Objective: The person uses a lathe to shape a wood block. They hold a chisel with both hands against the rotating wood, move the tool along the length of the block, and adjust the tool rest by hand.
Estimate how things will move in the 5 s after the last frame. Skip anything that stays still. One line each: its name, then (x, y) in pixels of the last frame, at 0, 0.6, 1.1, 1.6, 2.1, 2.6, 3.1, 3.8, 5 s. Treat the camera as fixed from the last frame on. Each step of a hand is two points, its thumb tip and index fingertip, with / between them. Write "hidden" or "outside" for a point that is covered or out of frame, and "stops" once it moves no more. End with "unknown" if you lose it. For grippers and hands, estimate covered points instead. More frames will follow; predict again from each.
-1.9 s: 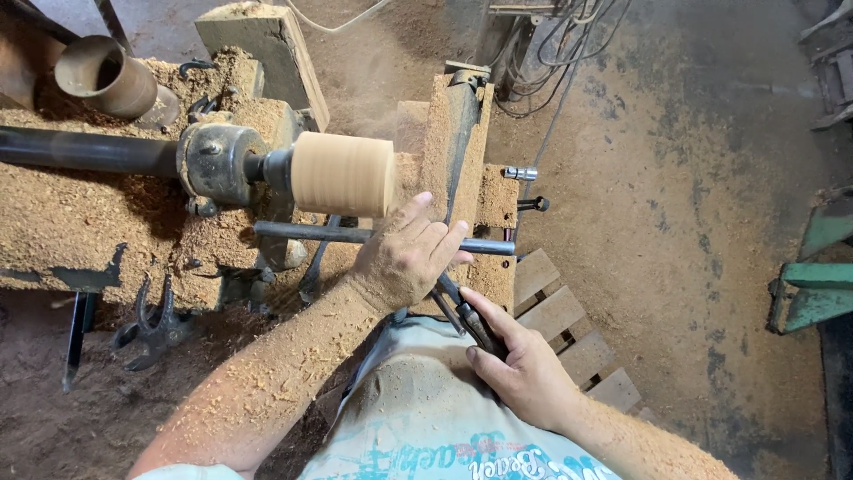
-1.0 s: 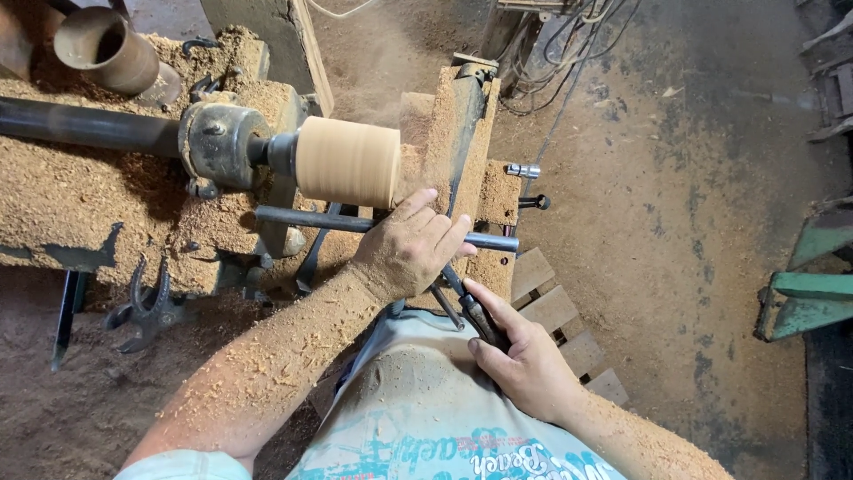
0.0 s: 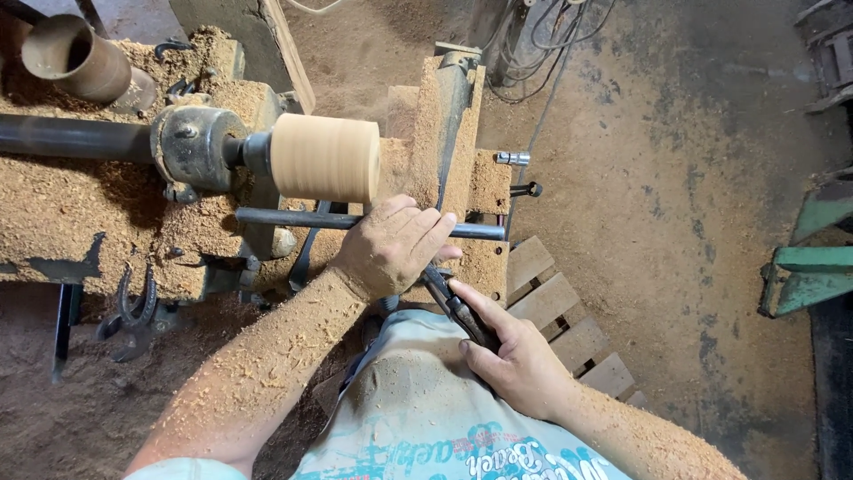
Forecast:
right hand: (469, 348)/(452, 283) (463, 345)/(449, 277) (462, 340)/(450, 275) (462, 338)/(448, 272) (459, 336)/(448, 271) (455, 337)/(446, 272) (453, 331)/(447, 268) (463, 337)/(449, 271) (459, 336)/(448, 271)

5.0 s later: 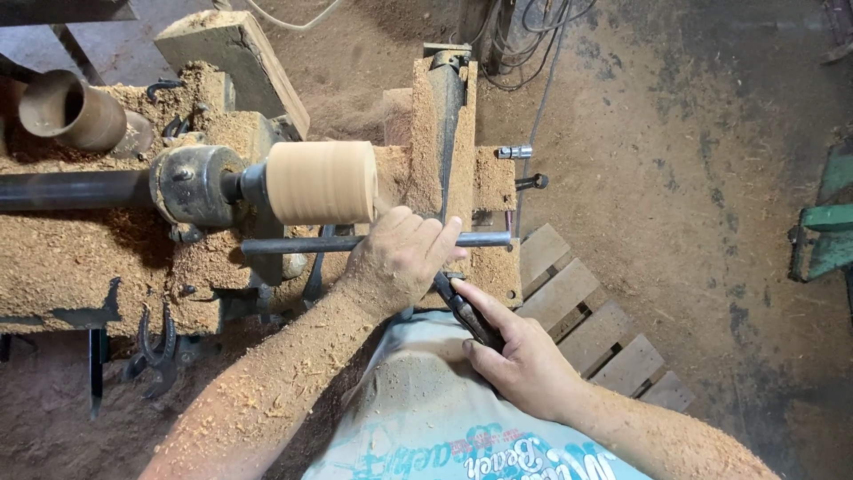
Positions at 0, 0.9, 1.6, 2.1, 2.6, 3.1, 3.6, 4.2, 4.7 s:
wood-turning chisel with dark handle: (452, 296) (451, 293) (448, 291) (450, 294) (450, 297) (452, 302) (451, 306) (452, 310) (452, 315)
left hand: (470, 247)/(458, 219) (466, 250)/(459, 217) (465, 249)/(458, 217) (468, 250)/(457, 220) (471, 257)/(458, 222) (472, 261)/(459, 225) (472, 266)/(456, 229) (471, 270)/(457, 231) (471, 275)/(457, 233)
right hand: (474, 349)/(456, 282) (472, 344)/(452, 279) (470, 342)/(449, 276) (474, 345)/(451, 279) (474, 350)/(451, 283) (471, 353)/(450, 286) (473, 356)/(450, 290) (473, 359)/(450, 292) (473, 367)/(450, 297)

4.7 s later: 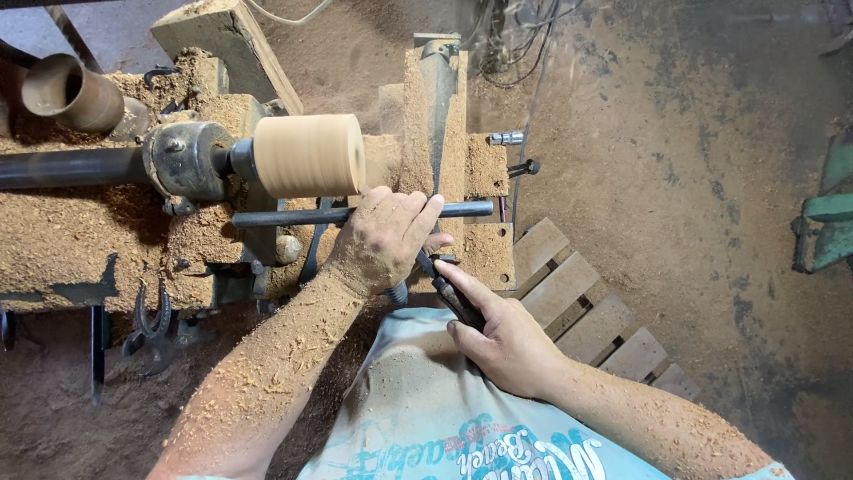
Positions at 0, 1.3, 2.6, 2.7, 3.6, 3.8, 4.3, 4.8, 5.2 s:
wood-turning chisel with dark handle: (437, 280) (437, 287) (443, 277) (442, 278) (450, 276) (444, 271) (536, 239) (483, 233) (469, 239)
left hand: (455, 240)/(441, 200) (454, 245)/(442, 205) (455, 229)/(439, 196) (461, 239)/(435, 202) (449, 225)/(430, 199) (444, 228)/(431, 196) (371, 334)/(365, 317) (328, 393)/(333, 375) (270, 440)/(271, 437)
right hand: (458, 330)/(436, 265) (461, 339)/(436, 274) (459, 320)/(443, 259) (456, 319)/(447, 260) (446, 311)/(444, 253) (447, 309)/(442, 251) (508, 288)/(539, 234) (472, 261)/(472, 243) (480, 250)/(481, 234)

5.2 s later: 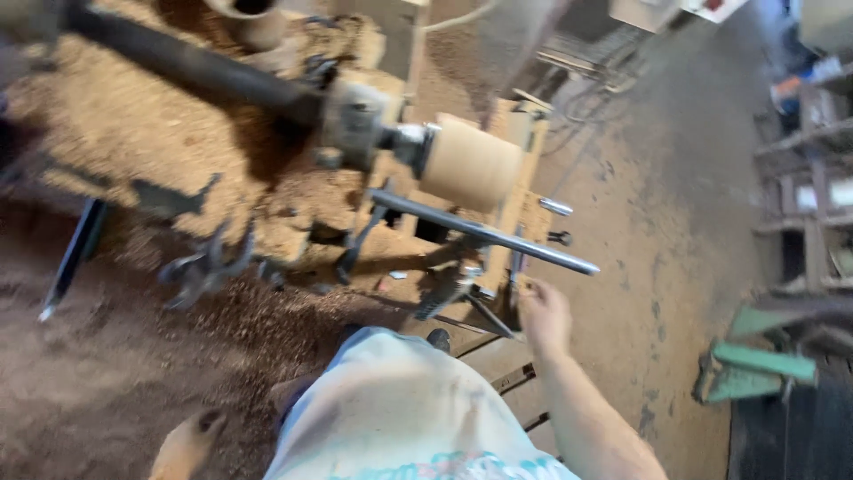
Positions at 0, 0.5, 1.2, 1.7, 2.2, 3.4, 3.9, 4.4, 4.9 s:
left hand: (224, 418)/(220, 415) (290, 339)/(280, 340) (310, 295)/(306, 304) (296, 296)/(302, 297) (296, 278)/(294, 278) (292, 286)/(290, 282) (287, 306)/(280, 298) (307, 385)/(301, 373) (302, 402)/(293, 388)
right hand: (528, 296)/(527, 282) (527, 257)/(543, 248) (550, 257)/(552, 261) (542, 253)/(539, 246) (547, 256)/(552, 258) (544, 255)/(544, 249) (530, 257)/(528, 237) (536, 158)/(524, 124) (545, 156)/(507, 137)

